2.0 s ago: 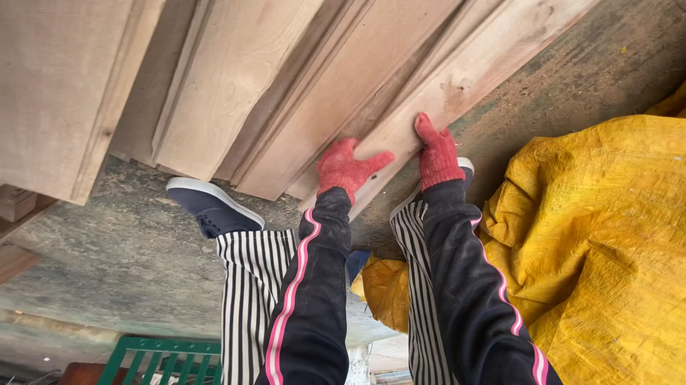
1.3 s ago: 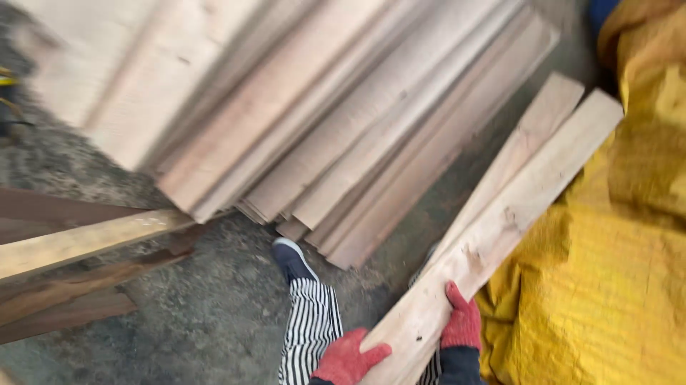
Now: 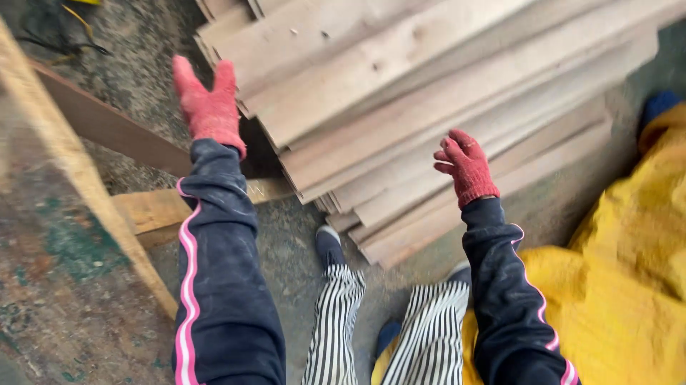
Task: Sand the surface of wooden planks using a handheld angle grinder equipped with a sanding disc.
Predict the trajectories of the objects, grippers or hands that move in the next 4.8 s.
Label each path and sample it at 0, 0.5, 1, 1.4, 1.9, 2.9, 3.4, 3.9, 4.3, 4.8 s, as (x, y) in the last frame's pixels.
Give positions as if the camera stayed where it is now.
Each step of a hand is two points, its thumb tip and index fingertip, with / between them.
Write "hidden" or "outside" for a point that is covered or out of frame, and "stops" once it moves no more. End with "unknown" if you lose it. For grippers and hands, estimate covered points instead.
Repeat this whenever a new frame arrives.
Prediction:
thick bundle of pale wooden planks: (498, 184) (498, 184) (450, 220) (474, 213) (470, 210) (641, 370) (649, 375) (623, 380) (579, 347) (625, 230)
left hand: (227, 60)/(178, 53) (388, 236)/(383, 231) (401, 244)/(384, 230) (414, 271)/(402, 252) (418, 250)/(400, 230) outside outside outside outside outside/(365, 328)
right hand: (445, 140)/(452, 133) (450, 267)/(450, 267) (440, 234)/(432, 241) (448, 243)/(437, 245) (437, 231)/(433, 236) (657, 331)/(631, 315) (655, 333)/(623, 327) (579, 294)/(560, 280) (561, 279)/(551, 266) (547, 234)/(531, 218)

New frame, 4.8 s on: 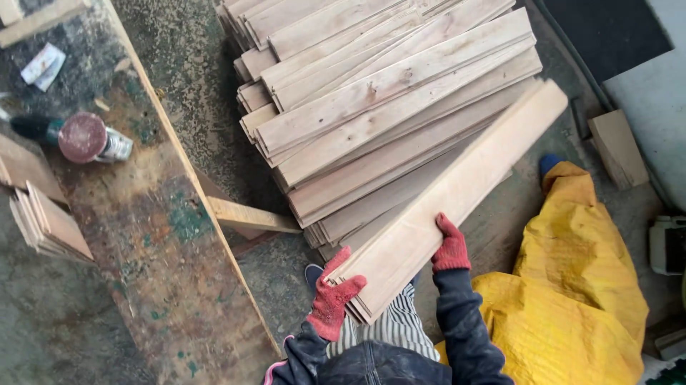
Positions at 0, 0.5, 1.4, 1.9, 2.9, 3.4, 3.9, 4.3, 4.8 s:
thick bundle of pale wooden planks: (450, 198) (418, 91) (350, 92) hidden hidden (361, 88) (361, 88) (361, 88) hidden
thin bundle of pale wooden planks: (439, 214) (439, 214) (439, 214) (439, 214) (451, 232) (497, 215) (431, 134) (390, 113) (313, 108)
left hand: (363, 284)/(348, 252) (322, 179)/(304, 166) (289, 147)/(266, 121) (374, 228)/(370, 222) (412, 285)/(408, 281) (422, 267)/(418, 264) (381, 189)/(367, 181) (307, 157)/(257, 146) (270, 151)/(249, 137)
right hand: (442, 220)/(436, 215) (394, 134)/(400, 129) (415, 296)/(416, 296) (423, 255)/(426, 259) (444, 259)/(427, 260) (461, 256)/(450, 252) (420, 157)/(423, 157) (403, 100)/(406, 108) (385, 171)/(385, 168)

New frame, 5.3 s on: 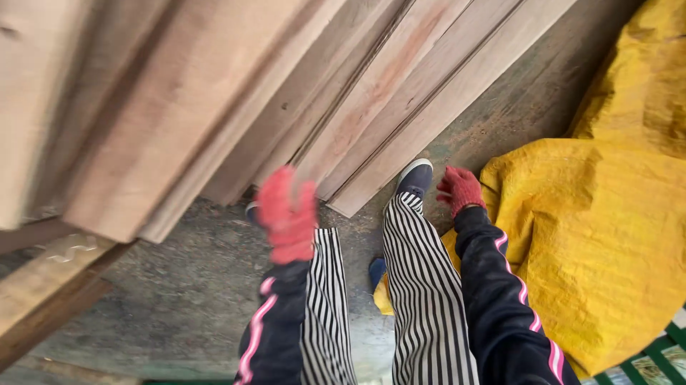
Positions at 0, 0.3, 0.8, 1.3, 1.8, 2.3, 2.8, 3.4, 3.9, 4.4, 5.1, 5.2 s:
red-streaked wooden plank: (381, 86) (367, 75) (352, 69) (342, 92) (342, 92) (342, 92) (342, 92) hidden hidden hidden hidden hidden
pair of pale wooden planks: (456, 102) (456, 102) (456, 102) (456, 102) (435, 85) (463, 130) (456, 171) (335, 78) (342, 84) (325, 101) stops
bundle of pinkish wooden planks: (423, 96) (423, 96) (423, 96) (423, 96) (423, 96) (423, 96) (423, 96) (423, 96) (423, 96) (378, 82) (372, 88) (379, 89)
left hand: (303, 177)/(278, 166) (350, 148)/(320, 108) (305, 198)/(281, 198) (337, 225)/(330, 219) (368, 155)/(358, 131) (380, 238)/(337, 204) (313, 276)/(300, 257) (262, 205)/(226, 220) (257, 198)/(246, 198) (346, 186)/(324, 169) (327, 180)/(304, 180) (324, 180)/(303, 181)
right hand: (446, 165)/(445, 168) (380, 100)/(375, 109) (348, 95)/(358, 94) (403, 94)/(409, 91) (427, 115)/(438, 123) (453, 164)/(459, 150) (413, 201)/(414, 183) (348, 111)/(362, 97) (352, 93)/(364, 106) (384, 116)/(399, 123) (358, 129)/(368, 126) (362, 126)/(370, 127)

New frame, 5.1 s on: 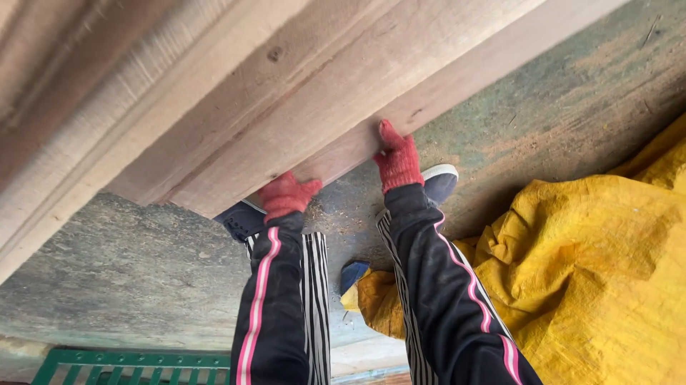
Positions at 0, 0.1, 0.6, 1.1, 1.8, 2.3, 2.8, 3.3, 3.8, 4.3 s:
bundle of pinkish wooden planks: (450, 86) (455, 87) (526, 200) outside hidden hidden hidden hidden hidden hidden
left hand: (323, 179)/(290, 171) (319, 178)/(289, 169) (357, 326)/(293, 288) outside unknown
right hand: (384, 125)/(394, 120) (390, 121)/(395, 121) (478, 205)/(480, 189) outside/(576, 375) unknown

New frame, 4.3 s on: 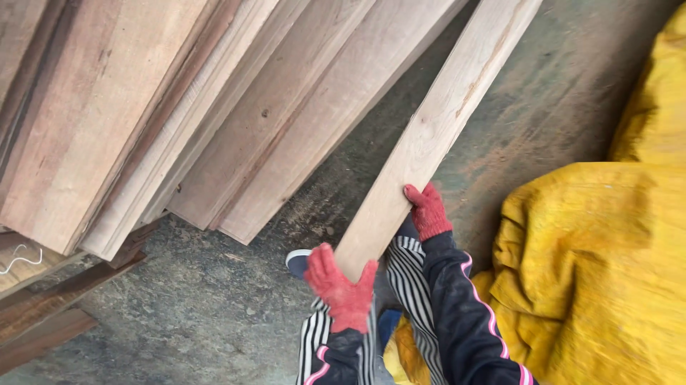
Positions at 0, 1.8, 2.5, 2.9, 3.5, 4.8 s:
pale wooden plank with brown streak: (434, 128) hidden hidden hidden hidden (103, 52)
left hand: (374, 268)/(329, 247) outside outside outside unknown

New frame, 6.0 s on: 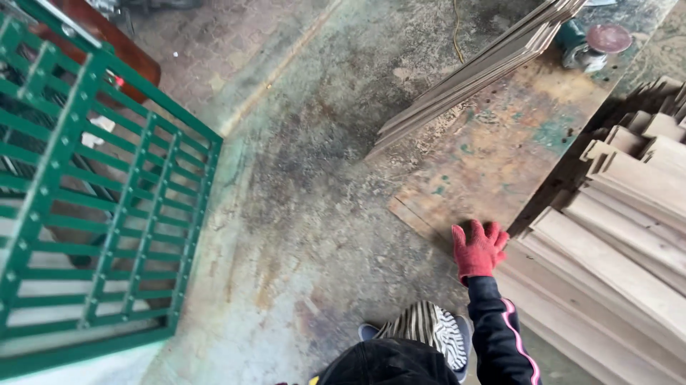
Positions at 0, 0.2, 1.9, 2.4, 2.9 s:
left hand: (298, 349)/(287, 346) (286, 337)/(275, 335) unknown

